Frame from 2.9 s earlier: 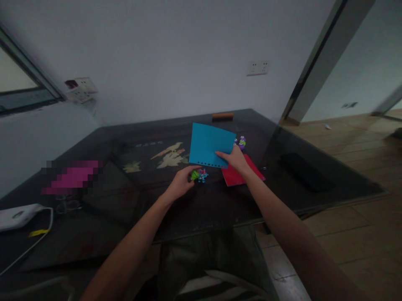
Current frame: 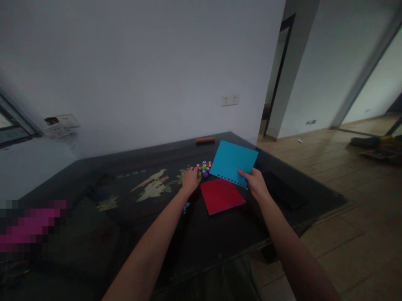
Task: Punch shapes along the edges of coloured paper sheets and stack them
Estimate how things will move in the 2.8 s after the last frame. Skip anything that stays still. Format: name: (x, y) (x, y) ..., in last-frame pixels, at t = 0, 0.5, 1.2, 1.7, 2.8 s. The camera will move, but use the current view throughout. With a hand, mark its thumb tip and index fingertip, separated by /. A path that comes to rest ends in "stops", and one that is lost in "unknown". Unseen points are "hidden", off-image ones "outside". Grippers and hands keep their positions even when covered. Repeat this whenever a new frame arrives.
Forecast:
blue paper sheet with punched edge: (234, 163) (221, 175) (218, 182) (221, 187) (222, 194)
right hand: (238, 171)/(239, 167) (228, 180)/(229, 177) (231, 178)/(232, 176) (233, 182)/(233, 179) (236, 181)/(235, 179)

